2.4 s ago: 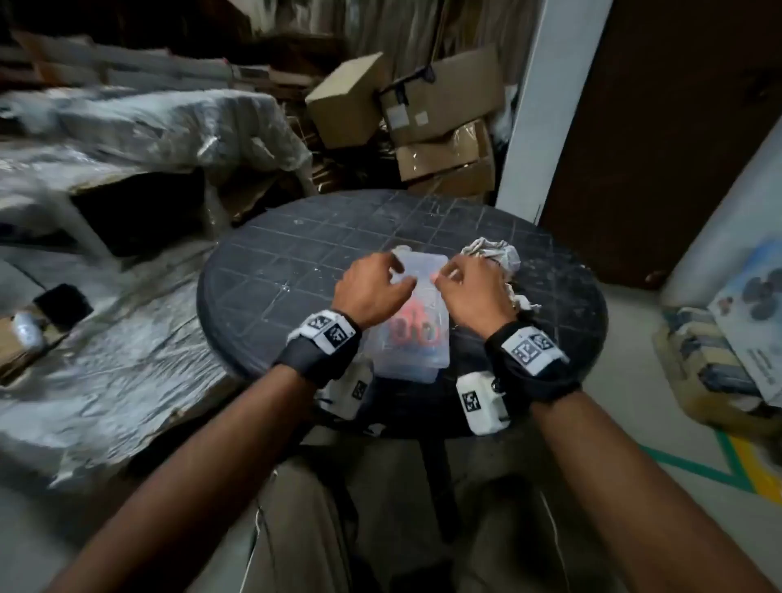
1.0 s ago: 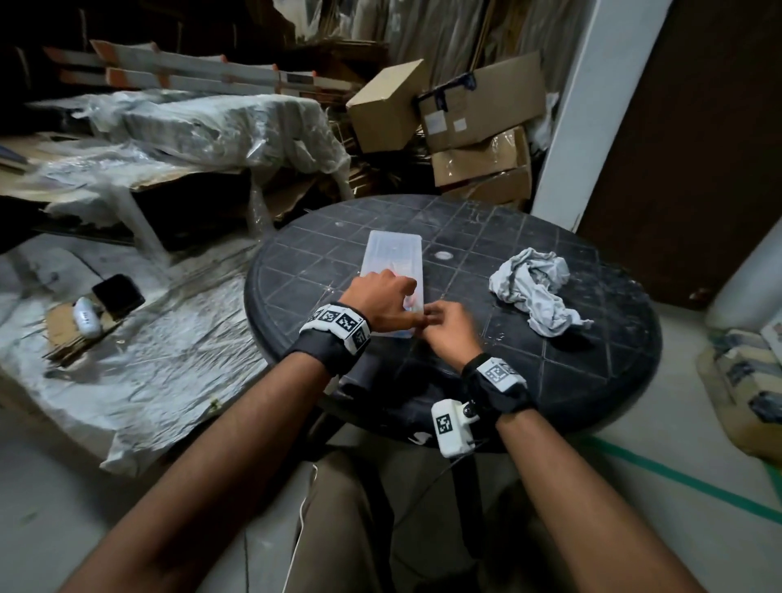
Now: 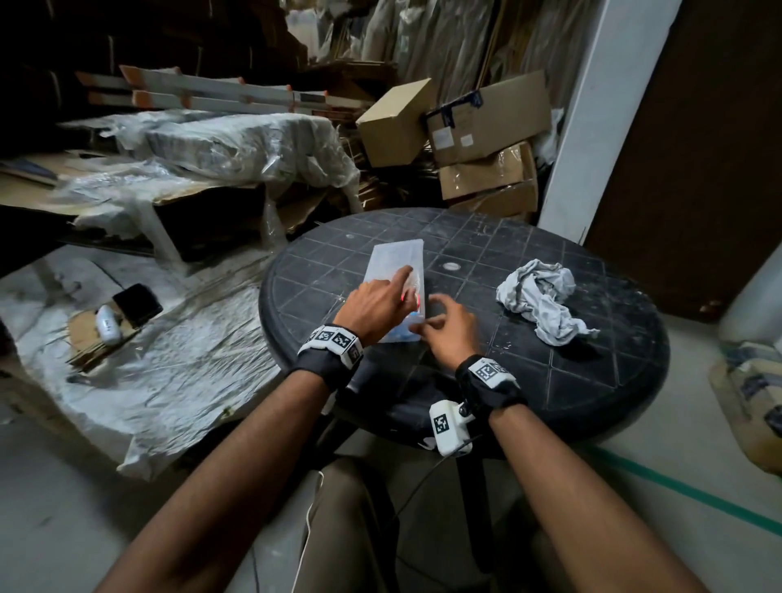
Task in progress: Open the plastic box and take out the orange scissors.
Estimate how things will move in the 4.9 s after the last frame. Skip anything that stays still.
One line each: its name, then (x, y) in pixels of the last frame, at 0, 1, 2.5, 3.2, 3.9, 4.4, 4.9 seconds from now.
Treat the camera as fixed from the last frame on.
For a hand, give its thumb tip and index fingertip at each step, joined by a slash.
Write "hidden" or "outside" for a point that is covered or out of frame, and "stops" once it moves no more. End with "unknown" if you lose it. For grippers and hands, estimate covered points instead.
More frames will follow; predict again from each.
clear plastic box with lid: (396, 289) (400, 294) (395, 304) (403, 296) (409, 292) (422, 286) (422, 286)
large orange scissors: (391, 296) (391, 296) (391, 296) (400, 301) (404, 279) (408, 259) (480, 270)
left hand: (414, 292)/(407, 272) (377, 258)/(381, 243) (329, 323)/(318, 320) (397, 306)/(382, 292) (407, 282)/(391, 290) (395, 270)/(401, 285) (450, 291)/(454, 297)
right hand: (413, 329)/(422, 307) (424, 328)/(408, 310) (420, 325)/(420, 310) (433, 322)/(430, 327) (427, 317)/(432, 324) (418, 272)/(418, 299) (475, 308)/(472, 313)

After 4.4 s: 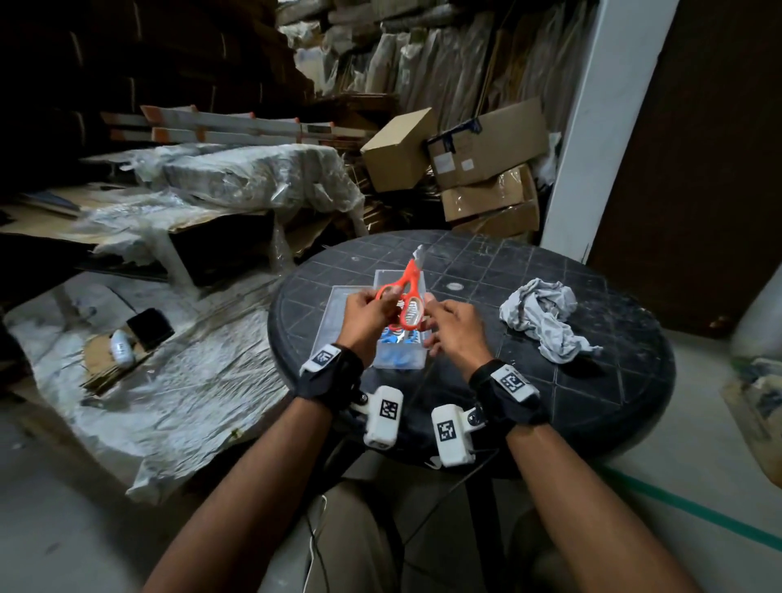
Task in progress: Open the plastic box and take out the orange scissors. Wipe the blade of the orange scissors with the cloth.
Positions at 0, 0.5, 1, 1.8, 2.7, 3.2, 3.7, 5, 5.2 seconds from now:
large orange scissors: (411, 281) (480, 290) (486, 304) (473, 328) (454, 337) (445, 341) (453, 335) (432, 348) (435, 349)
crumpled white cloth: (545, 318) (545, 318) (545, 318) (545, 318) (545, 318) (545, 318) (540, 312) (524, 364) (523, 352)
left hand: (399, 291)/(405, 306) (452, 310)/(456, 317) (453, 321)/(455, 324) (389, 290)/(400, 322) (381, 297)/(385, 328) (372, 304)/(379, 332) (384, 301)/(389, 328) (364, 312)/(367, 338) (365, 311)/(369, 337)
right hand: (421, 293)/(421, 319) (477, 327)/(474, 332) (483, 341)/(475, 343) (472, 380)/(464, 381) (471, 382)/(469, 379) (524, 349)/(519, 356) (551, 351)/(569, 335) (531, 344)/(516, 353) (523, 345)/(512, 346)

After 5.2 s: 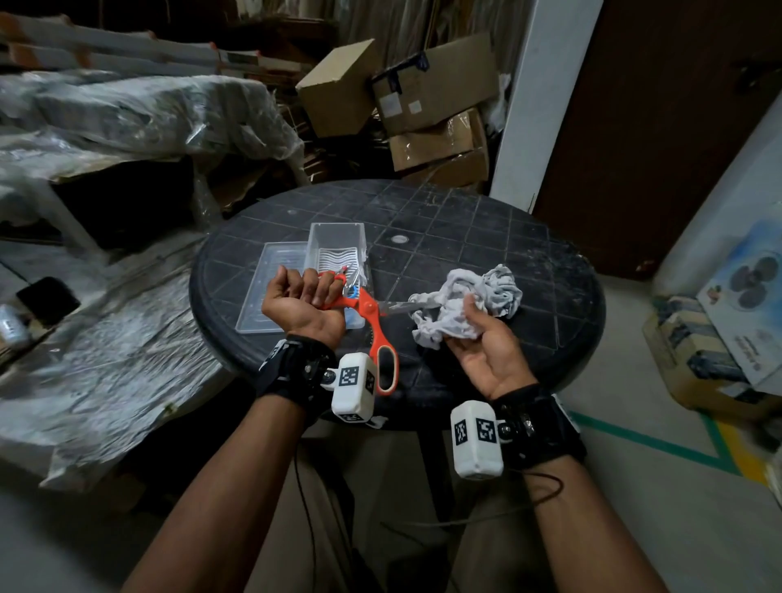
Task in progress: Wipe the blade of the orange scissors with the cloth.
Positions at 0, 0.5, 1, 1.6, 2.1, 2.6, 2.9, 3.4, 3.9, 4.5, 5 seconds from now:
crumpled white cloth: (463, 304) (461, 308) (457, 303) (448, 324) (449, 327) (443, 323) (462, 314) (459, 316) stops
left hand: (291, 269)/(296, 298) (294, 268)/(299, 296) (293, 269)/(297, 297) (297, 271)/(298, 299) (299, 271)/(302, 300) (279, 255)/(284, 288) (294, 260)/(299, 291) (292, 262)/(299, 293) (296, 261)/(305, 297) (293, 277)/(300, 309) (293, 277)/(298, 310)
right hand: (463, 298)/(452, 298) (473, 289)/(464, 295) (459, 295)/(458, 286) (442, 308)/(452, 305) (433, 315)/(438, 308) (430, 307)/(428, 305) (412, 319)/(405, 301) (414, 319)/(411, 303) (402, 326)/(399, 306) (413, 327)/(411, 310) (395, 332)/(394, 311)

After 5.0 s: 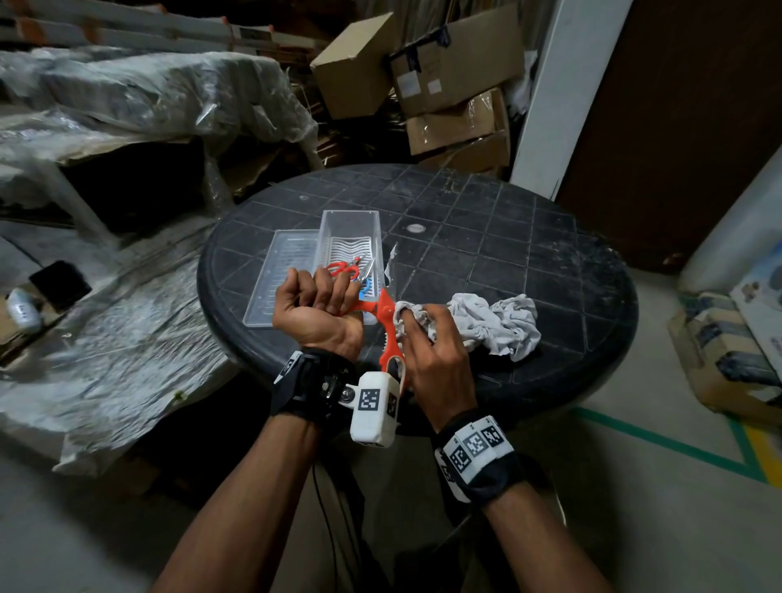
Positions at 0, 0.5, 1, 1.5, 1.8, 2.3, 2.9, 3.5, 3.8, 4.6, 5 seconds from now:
large orange scissors: (385, 309) (384, 313) (388, 317) (381, 320) (373, 314) (380, 275) (396, 222) (397, 233) (389, 224) (384, 244) (386, 251)
crumpled white cloth: (479, 323) (478, 323) (479, 325) (479, 329) (438, 330) (425, 303) (426, 242) (433, 262) (419, 251) (425, 278) (418, 273)
left hand: (302, 271)/(307, 307) (301, 277)/(307, 311) (304, 280)/(312, 313) (299, 281)/(302, 315) (287, 274)/(293, 308) (294, 238)/(299, 270) (321, 189)/(328, 217) (325, 201)/(331, 228) (310, 190)/(317, 220) (289, 205)/(298, 238) (293, 213)/(302, 245)
right hand: (411, 331)/(409, 309) (413, 340)/(409, 320) (421, 336)/(420, 316) (427, 334)/(422, 314) (434, 306)/(435, 289) (419, 293)/(413, 277) (420, 226)/(419, 216) (437, 233)/(436, 222) (418, 234)/(415, 223) (430, 250)/(426, 237) (417, 248)/(415, 237)

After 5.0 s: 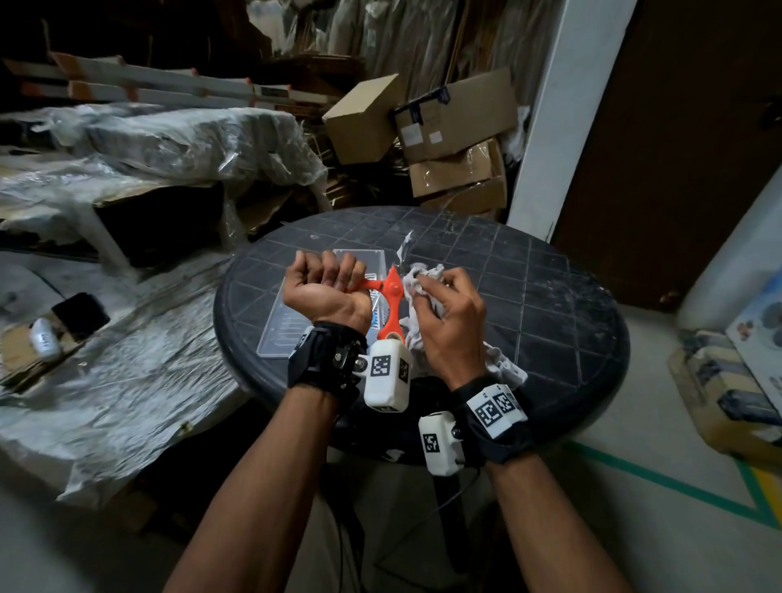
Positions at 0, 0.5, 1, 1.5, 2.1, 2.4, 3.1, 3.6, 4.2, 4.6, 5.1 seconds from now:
large orange scissors: (392, 289) (385, 294) (370, 299) (366, 297) (377, 299) stops
crumpled white cloth: (422, 308) (427, 320) (426, 332) (423, 321) (428, 318) (411, 313) (412, 320) (415, 322) (420, 321) (415, 323) (414, 322)
left hand: (311, 254)/(318, 282) (304, 262)/(310, 290) (292, 267)/(296, 293) (288, 269)/(292, 294) (300, 268)/(306, 292) (310, 263)/(314, 290) (298, 261)/(304, 290) stops
right hand: (420, 286)/(419, 276) (414, 302)/(431, 280) (446, 318)/(425, 304) (422, 340)/(417, 311) (434, 312)/(429, 292) (412, 317)/(405, 300) (418, 313)/(410, 293) (427, 309)/(420, 292) (437, 305)/(429, 286) (426, 308)/(420, 288) (425, 306)/(419, 287)

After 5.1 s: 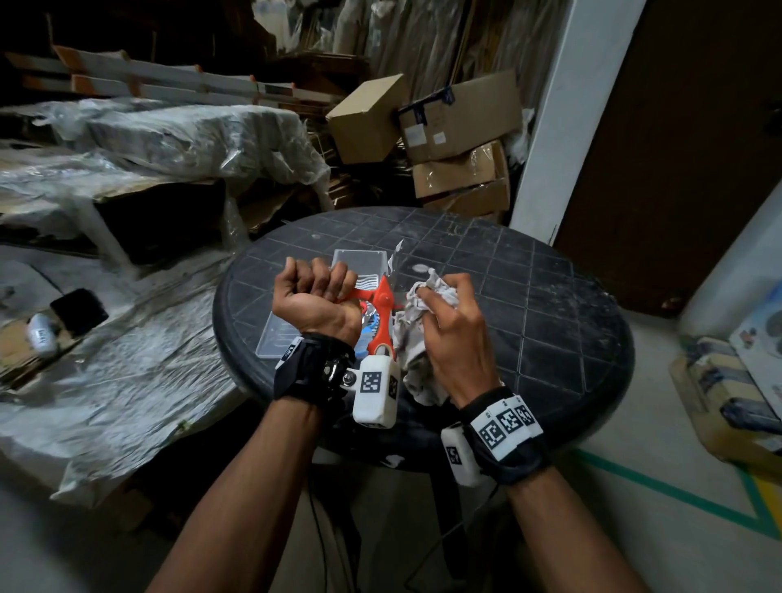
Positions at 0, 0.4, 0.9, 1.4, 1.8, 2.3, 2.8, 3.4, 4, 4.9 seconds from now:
large orange scissors: (384, 298) (386, 296) (390, 295) (390, 297) (387, 303) (391, 302) (392, 303) (392, 305) (397, 311) (401, 309)
crumpled white cloth: (417, 325) (419, 325) (423, 325) (423, 323) (424, 332) (422, 327) (423, 330) (435, 336) (429, 345) (429, 330)
left hand: (302, 260)/(306, 292) (304, 259)/(310, 290) (308, 258)/(315, 287) (308, 262)/(315, 292) (308, 268)/(311, 299) (312, 264)/(317, 298) (313, 267)/(318, 299) (312, 269)/(313, 301) (318, 274)/(321, 306) (319, 272)/(326, 305)
right hand: (428, 310)/(422, 290) (430, 307)/(421, 289) (442, 301)/(431, 283) (442, 303)/(433, 286) (442, 310)/(432, 293) (435, 307)/(426, 289) (441, 308)/(432, 291) (464, 320)/(458, 299) (446, 337)/(437, 314) (430, 332)/(423, 311)

